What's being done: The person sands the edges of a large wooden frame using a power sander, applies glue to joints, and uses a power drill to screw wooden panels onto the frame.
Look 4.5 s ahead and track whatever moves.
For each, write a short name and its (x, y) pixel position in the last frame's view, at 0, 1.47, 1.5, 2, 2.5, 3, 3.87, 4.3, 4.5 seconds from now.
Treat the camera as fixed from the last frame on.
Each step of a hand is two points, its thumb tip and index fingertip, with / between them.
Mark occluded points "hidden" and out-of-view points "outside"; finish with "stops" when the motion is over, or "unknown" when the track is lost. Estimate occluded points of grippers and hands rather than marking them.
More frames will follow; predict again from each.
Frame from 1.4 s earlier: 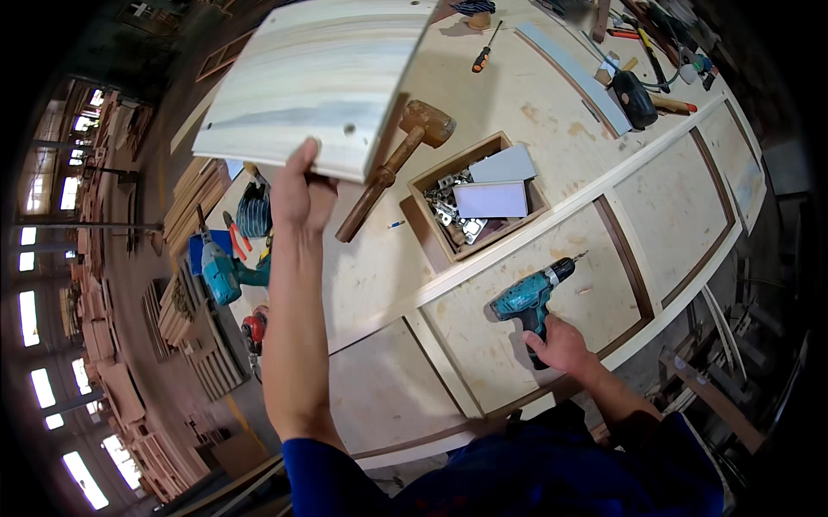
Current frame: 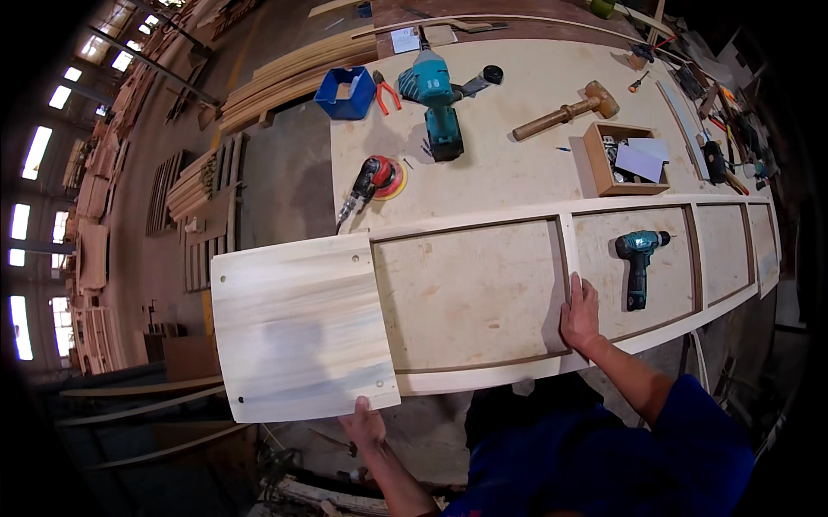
square pale wooden panel with corner holes: (304, 330) (394, 373) (394, 375) (380, 378) (412, 394) (399, 366) (298, 314) (264, 321) (277, 314)
black pen: hidden hidden hidden hidden hidden hidden (350, 205) (296, 210) (312, 208)
left hand: (362, 403)/(337, 384) (431, 430)/(430, 433) (431, 431)/(430, 434) (434, 447)/(435, 454) (430, 463)/(432, 460) (448, 435)/(436, 428) (395, 406)/(376, 401) (344, 389)/(322, 382) (355, 387)/(336, 379)
right hand: (566, 309)/(577, 276) (459, 38)/(452, 29) (458, 38)/(452, 31) (460, 34)/(458, 33) (461, 27)/(459, 29) (474, 18)/(475, 20) (325, 217)/(329, 224) (269, 225)/(277, 227) (289, 223)/(293, 225)

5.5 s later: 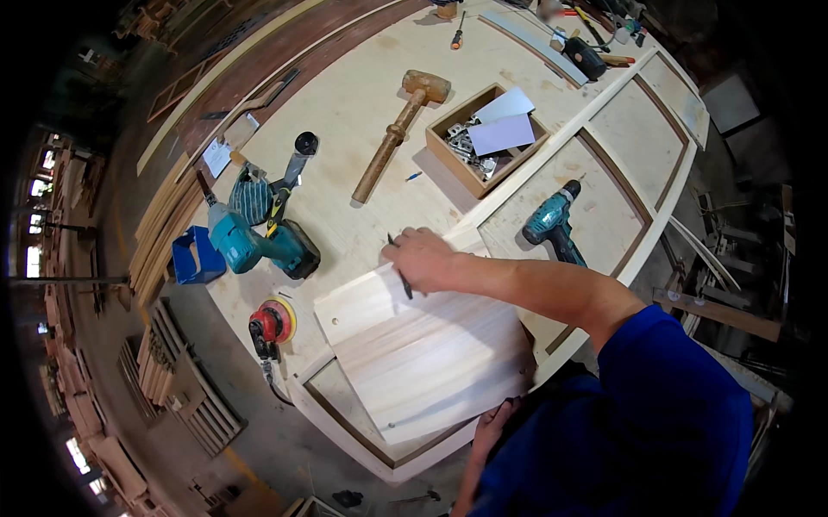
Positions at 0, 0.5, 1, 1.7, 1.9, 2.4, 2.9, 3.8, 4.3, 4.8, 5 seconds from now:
teal cordless drill: (552, 220) (552, 220) (545, 226) (613, 221) (614, 224) (612, 223) (598, 238) (465, 352) (362, 394) (334, 391) (327, 393)
black pen: (400, 266) (419, 206) stops
blue-sleeved connector screw: (413, 176) (413, 176) hidden hidden hidden hidden (502, 180) (361, 383) (327, 394) (317, 388) (314, 390)
left hand: (508, 406)/(515, 408) (411, 212)/(404, 199) (402, 171)/(402, 171) (500, 149)/(483, 112) (499, 146)/(479, 114) (496, 113)/(476, 105) (482, 168)/(491, 162) (343, 375)/(343, 374) (317, 390)/(315, 377) (315, 381)/(311, 370) (315, 382)/(310, 369)
right hand: (402, 274)/(400, 258) (527, 233)/(526, 202) (554, 264)/(568, 219) (600, 247)/(598, 227) (599, 249)/(596, 232) (599, 251)/(596, 235) (592, 270)/(584, 250) (480, 383)/(457, 373) (382, 417)/(346, 394) (355, 416)/(323, 390) (348, 418)/(314, 389)

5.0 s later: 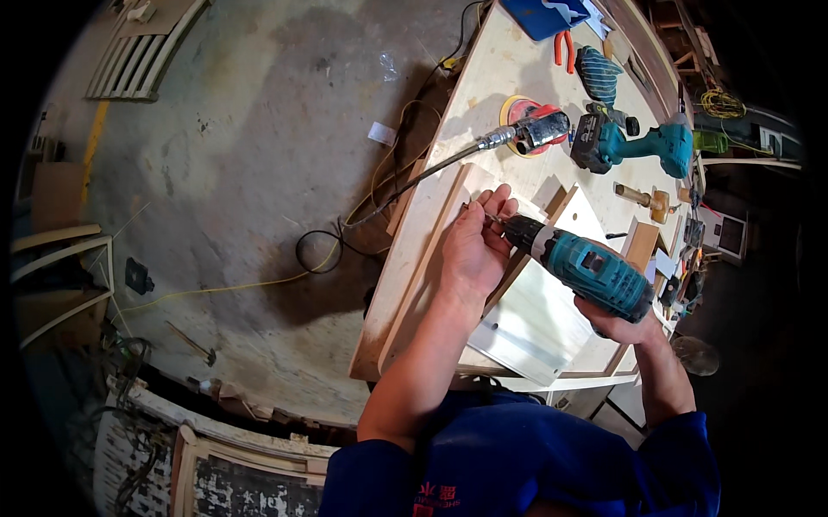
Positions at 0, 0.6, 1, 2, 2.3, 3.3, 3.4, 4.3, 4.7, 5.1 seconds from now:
teal cordless drill: (586, 269) (596, 252) (594, 249) (577, 245) (569, 243) (637, 313) (629, 318) (608, 328) (562, 346) (552, 357)
blue-sleeved connector screw: (571, 135) (571, 135) (571, 135) (571, 135) (571, 135) (571, 135) (568, 126) (522, 286) (440, 317) (422, 323)
left hand: (470, 202)/(490, 190) (474, 200)/(489, 191) (475, 200)/(486, 194) (469, 196)/(484, 190) (457, 201)/(481, 194) (551, 136)/(545, 134) (551, 122)/(543, 121) (503, 282)/(501, 281) (427, 304)/(440, 298) (414, 313)/(425, 304)
right hand: (580, 307)/(577, 249) (596, 292)/(583, 230) (597, 285)/(577, 222) (589, 283)/(562, 218) (585, 273)/(559, 219) (624, 333)/(625, 317) (618, 338)/(619, 323) (592, 357)/(590, 339) (553, 379)/(549, 336) (545, 385)/(539, 340)

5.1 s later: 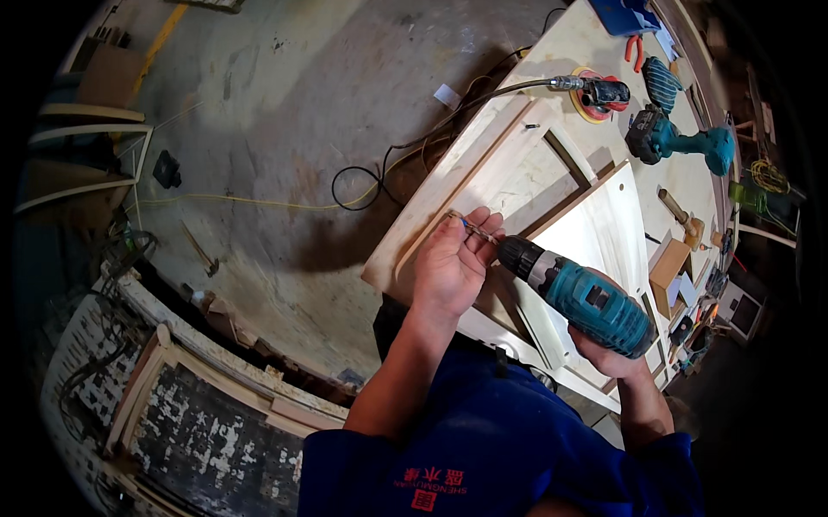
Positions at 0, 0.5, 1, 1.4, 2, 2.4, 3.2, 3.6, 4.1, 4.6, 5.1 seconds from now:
square pale wooden panel with corner holes: (585, 252) (585, 252) (585, 252) (585, 252) (585, 252) (585, 252) (585, 252) (585, 252) (586, 272) (583, 251) (379, 219)
teal cordless drill: (586, 300) (541, 343) (531, 341) (518, 346) (502, 348) (478, 360) (614, 341) (643, 334) (605, 333) (626, 341) (626, 341)
blue-sleeved connector screw: (463, 221) (441, 265) (431, 264) (428, 264) (425, 262) (424, 262) stops
left hand: (453, 219)/(467, 213) (437, 261)/(445, 254) (432, 260)/(442, 256) (430, 262)/(440, 258) (436, 263)/(444, 262) (433, 265)/(448, 258) (455, 292)/(459, 285) (489, 287)/(478, 270) (535, 296)/(536, 276) (552, 323)/(550, 298) (230, 397)/(196, 336)
right hand: (572, 334)/(577, 276) (535, 367)/(536, 308) (528, 367)/(527, 303) (514, 378)/(516, 303) (503, 381)/(500, 300) (507, 383)/(482, 305) (607, 366)/(617, 317) (630, 348)/(656, 324) (597, 346)/(617, 330) (609, 317)/(600, 314) (493, 273)/(473, 255)

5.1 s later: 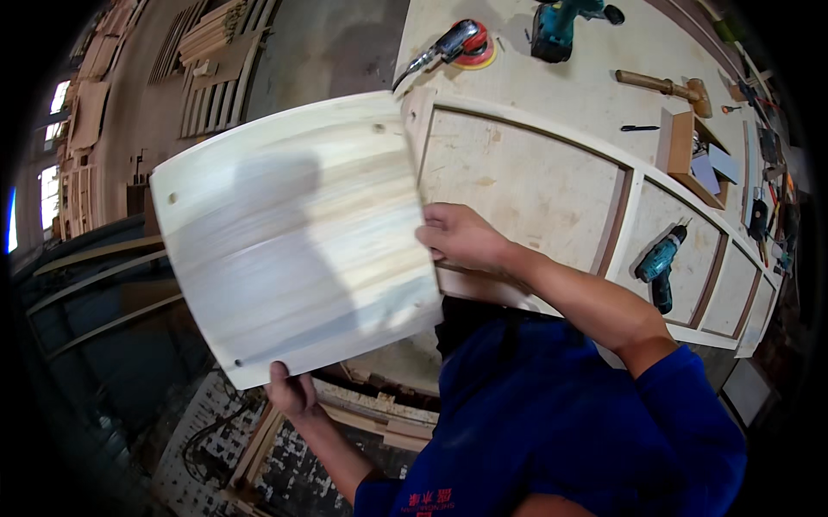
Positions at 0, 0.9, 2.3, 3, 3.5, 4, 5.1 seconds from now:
square pale wooden panel with corner holes: (298, 233) (286, 193) (323, 162) (314, 156) (319, 155) (320, 157) (313, 160)
left hand: (275, 366)/(260, 338) (234, 300)/(228, 281) (224, 256)/(239, 240) (211, 255)/(223, 241) (219, 247)/(229, 236) (220, 245)/(231, 232) (239, 241)/(245, 225)
right hand: (417, 236)/(410, 230) (383, 200)/(371, 183) (394, 194)/(390, 169) (389, 194)/(387, 174) (389, 195)/(384, 188) (394, 196)/(384, 189) (398, 197)/(387, 174)

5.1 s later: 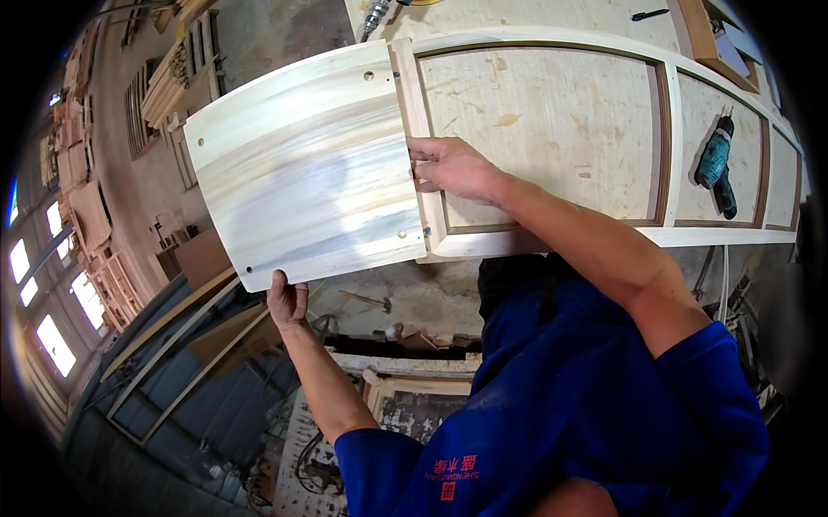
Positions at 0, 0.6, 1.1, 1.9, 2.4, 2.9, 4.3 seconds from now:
square pale wooden panel with corner holes: (308, 168) (313, 165) (320, 165) (316, 168) (322, 194) (319, 182) (319, 166)
red pneumatic sander: (388, 4) (388, 4) (388, 4) (388, 4) outside outside outside
left hand: (274, 273)/(273, 254) (281, 266)/(284, 245) (277, 263)/(280, 242) (275, 270)/(279, 249) (291, 303)/(292, 280) (283, 291)/(285, 268) (275, 268)/(281, 251)
right hand: (417, 170)/(395, 148) (415, 172)/(392, 146) (414, 173)/(400, 147) (413, 170)/(396, 158) outside/(391, 5) (371, 10)/(377, 15) (393, 44)/(377, 45)

